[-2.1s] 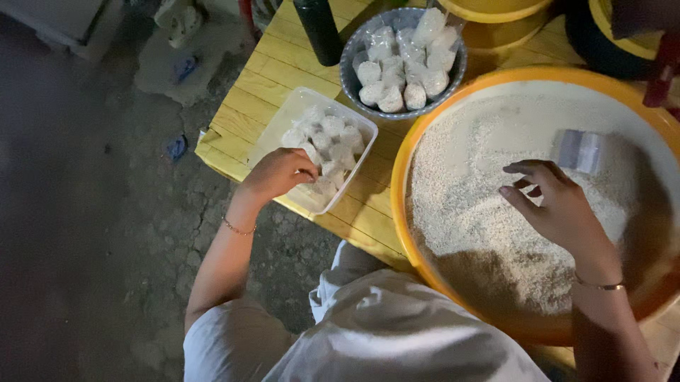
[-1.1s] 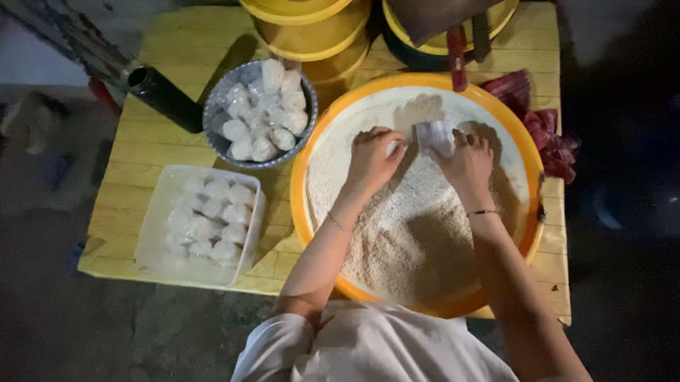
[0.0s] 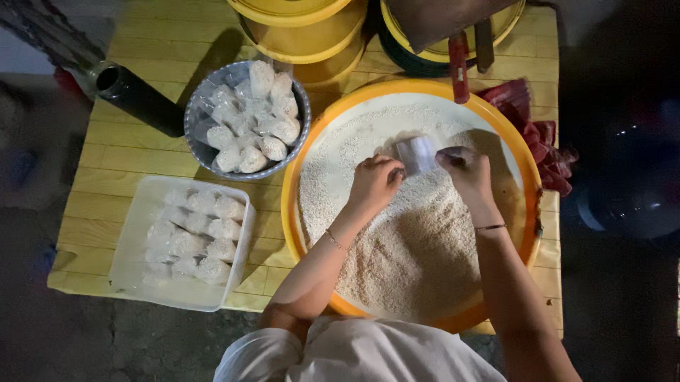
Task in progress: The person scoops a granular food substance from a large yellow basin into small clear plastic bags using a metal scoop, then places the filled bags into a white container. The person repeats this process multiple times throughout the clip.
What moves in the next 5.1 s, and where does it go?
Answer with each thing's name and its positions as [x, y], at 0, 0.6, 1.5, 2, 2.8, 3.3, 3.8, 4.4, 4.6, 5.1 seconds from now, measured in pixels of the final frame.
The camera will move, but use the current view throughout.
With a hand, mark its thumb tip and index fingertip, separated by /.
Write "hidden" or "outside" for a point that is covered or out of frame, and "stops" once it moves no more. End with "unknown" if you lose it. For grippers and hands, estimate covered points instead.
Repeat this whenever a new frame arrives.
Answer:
stack of small clear plastic bags: [415, 155] [411, 155] [401, 156] stops
small clear plastic bag: hidden [442, 144] [457, 153] [450, 152] [419, 178] [407, 194] [411, 186] [410, 185] stops
small clear plastic bag: hidden [413, 141] [382, 150] [362, 144] stops
left hand: [400, 175]/[399, 170] [411, 167]/[413, 145] [393, 157]/[385, 155] [394, 153]/[356, 114] [416, 187]/[409, 183] [418, 181]/[414, 179] [418, 190]/[419, 178] [411, 183]/[410, 179] [403, 168]/[401, 169] [410, 185]/[411, 178]
right hand: [440, 158]/[441, 154] [457, 154]/[457, 152] [451, 150]/[455, 140] [463, 152]/[460, 151] [427, 170]/[426, 171] [432, 164]/[432, 180] [422, 169]/[433, 186] [406, 183]/[416, 182] [414, 176]/[420, 163] [416, 175]/[419, 168]

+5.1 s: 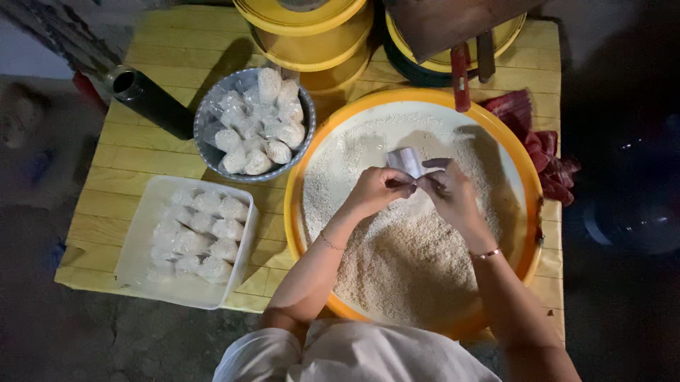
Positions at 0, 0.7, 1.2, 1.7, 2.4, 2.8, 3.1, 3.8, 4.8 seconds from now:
left hand: [413, 192]/[415, 185] [416, 188]/[412, 178] [415, 182]/[412, 172] [414, 187]/[411, 175] [398, 165]/[386, 143] [399, 173]/[400, 169] [399, 179]/[404, 165] [400, 177]/[401, 175] [419, 203]/[426, 171]
right hand: [419, 182]/[423, 175] [418, 178]/[418, 175] [419, 179]/[433, 159] [420, 181]/[430, 172] [433, 188]/[417, 173] [431, 187]/[424, 186] [417, 189]/[415, 178] [406, 205]/[401, 199] [427, 196]/[427, 186]

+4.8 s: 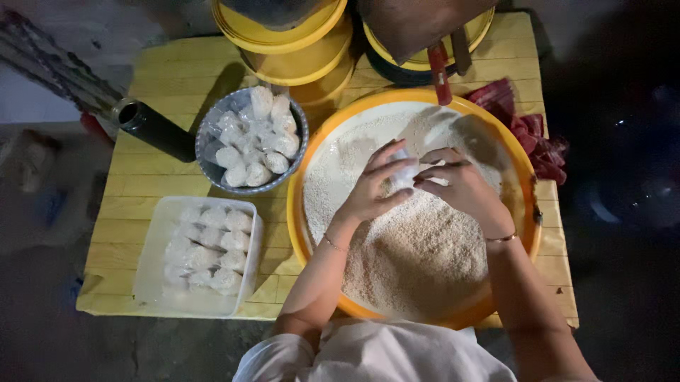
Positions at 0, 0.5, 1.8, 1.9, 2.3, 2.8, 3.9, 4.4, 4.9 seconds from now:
small clear plastic bag: [405, 176] [406, 184] [389, 185] [389, 185] [399, 181] [401, 182] [385, 175] [382, 176] [388, 178]
left hand: [412, 194]/[415, 164] [402, 183]/[405, 182] [388, 175]/[389, 165] [390, 177]/[391, 165] [390, 183]/[399, 168] [396, 183]/[396, 167] [382, 172]/[383, 156] [378, 171]/[379, 156] [392, 181]/[392, 163]
right hand: [420, 188]/[419, 179] [418, 204]/[410, 198] [396, 212]/[396, 219] [419, 178]/[414, 191] [448, 129]/[441, 139] [446, 128]/[439, 143] [399, 253]/[386, 223] [399, 242]/[382, 221] [422, 171]/[426, 185]

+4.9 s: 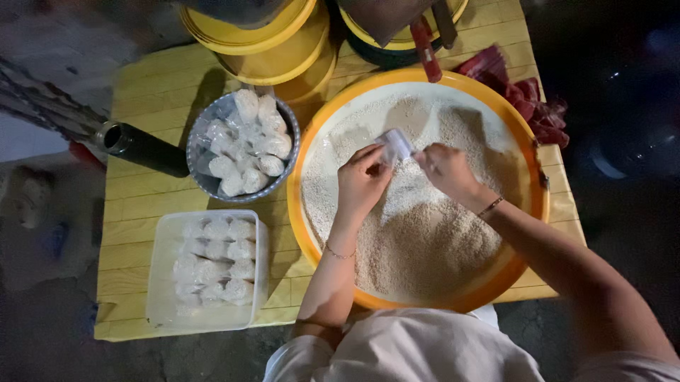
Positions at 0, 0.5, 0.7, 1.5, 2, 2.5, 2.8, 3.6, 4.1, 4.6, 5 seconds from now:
small clear plastic bag: [385, 163] [405, 172] [405, 170] [408, 170] [403, 169] [392, 166] [389, 165] [398, 170] [399, 170] [384, 165] [386, 187]
left hand: [389, 166]/[387, 148] [407, 176]/[404, 159] [405, 176]/[403, 157] [404, 177]/[404, 156] [398, 172]/[400, 152] [388, 168]/[392, 146] [386, 169]/[390, 146] [394, 176]/[396, 155] [394, 175]/[397, 155] [384, 170]/[385, 147] [382, 199]/[384, 173]
right hand: [418, 152]/[425, 165] [458, 94]/[447, 120] [456, 99]/[446, 124] [441, 106]/[431, 137] [457, 99]/[457, 133] [414, 180]/[418, 172] [401, 198]/[411, 192] [423, 98]/[427, 119] [411, 107]/[418, 134] [449, 120]/[462, 145] [431, 127]/[432, 136]

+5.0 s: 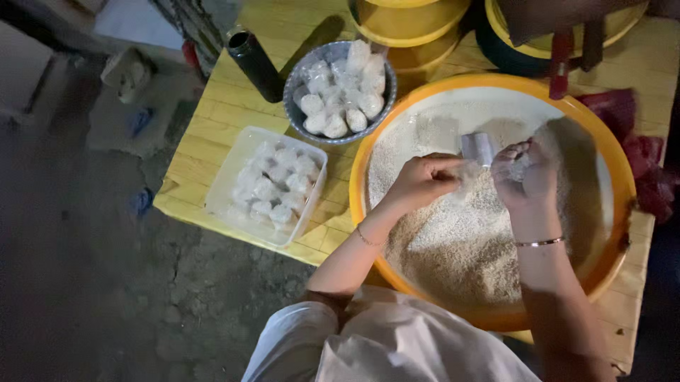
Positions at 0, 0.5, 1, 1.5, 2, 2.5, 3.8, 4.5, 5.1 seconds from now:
small clear plastic bag: [462, 178] [452, 189] [454, 187] [422, 159] [428, 164] [459, 181] [458, 182] [458, 184] [426, 186]
left hand: [455, 187]/[467, 165] [457, 189]/[462, 171] [452, 187]/[458, 168] [415, 162]/[420, 141] [426, 173]/[431, 151] [458, 191]/[469, 170] [454, 186]/[466, 166] [456, 185]/[463, 170] [407, 190]/[429, 170]
right hand: [531, 142]/[529, 150] [503, 121]/[497, 157] [534, 126]/[522, 152] [411, 211]/[419, 187] [409, 220]/[424, 225] [524, 131]/[517, 156] [520, 126]/[517, 148] [500, 133]/[485, 157] [530, 152]/[525, 153]

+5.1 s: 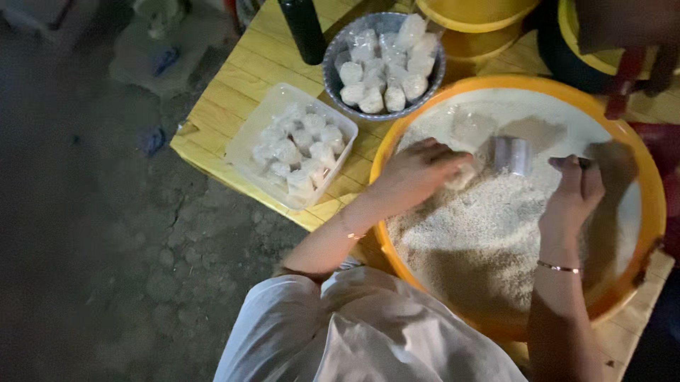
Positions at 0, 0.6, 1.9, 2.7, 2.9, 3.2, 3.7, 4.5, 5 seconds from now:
small clear plastic bag: [459, 174] [279, 173] stops
small clear plastic bag: [473, 127] [473, 127] [464, 119] [492, 109] [512, 140] [522, 148] [506, 143] [513, 164] [500, 148]
left hand: [438, 174]/[468, 158] [268, 172]/[274, 157] [468, 112]/[449, 103] [486, 115]/[489, 93] [512, 141]/[522, 119] [510, 148]/[521, 137] [507, 130]/[509, 133] [536, 170]/[526, 159] [510, 142]/[515, 140]
right hand: [572, 161]/[565, 162] [553, 164]/[552, 161] [551, 164]/[553, 162] [537, 155]/[543, 154] [538, 155]/[570, 131] [538, 161]/[554, 141] [569, 155]/[552, 169] [538, 163]/[528, 169] [571, 153]/[567, 150]

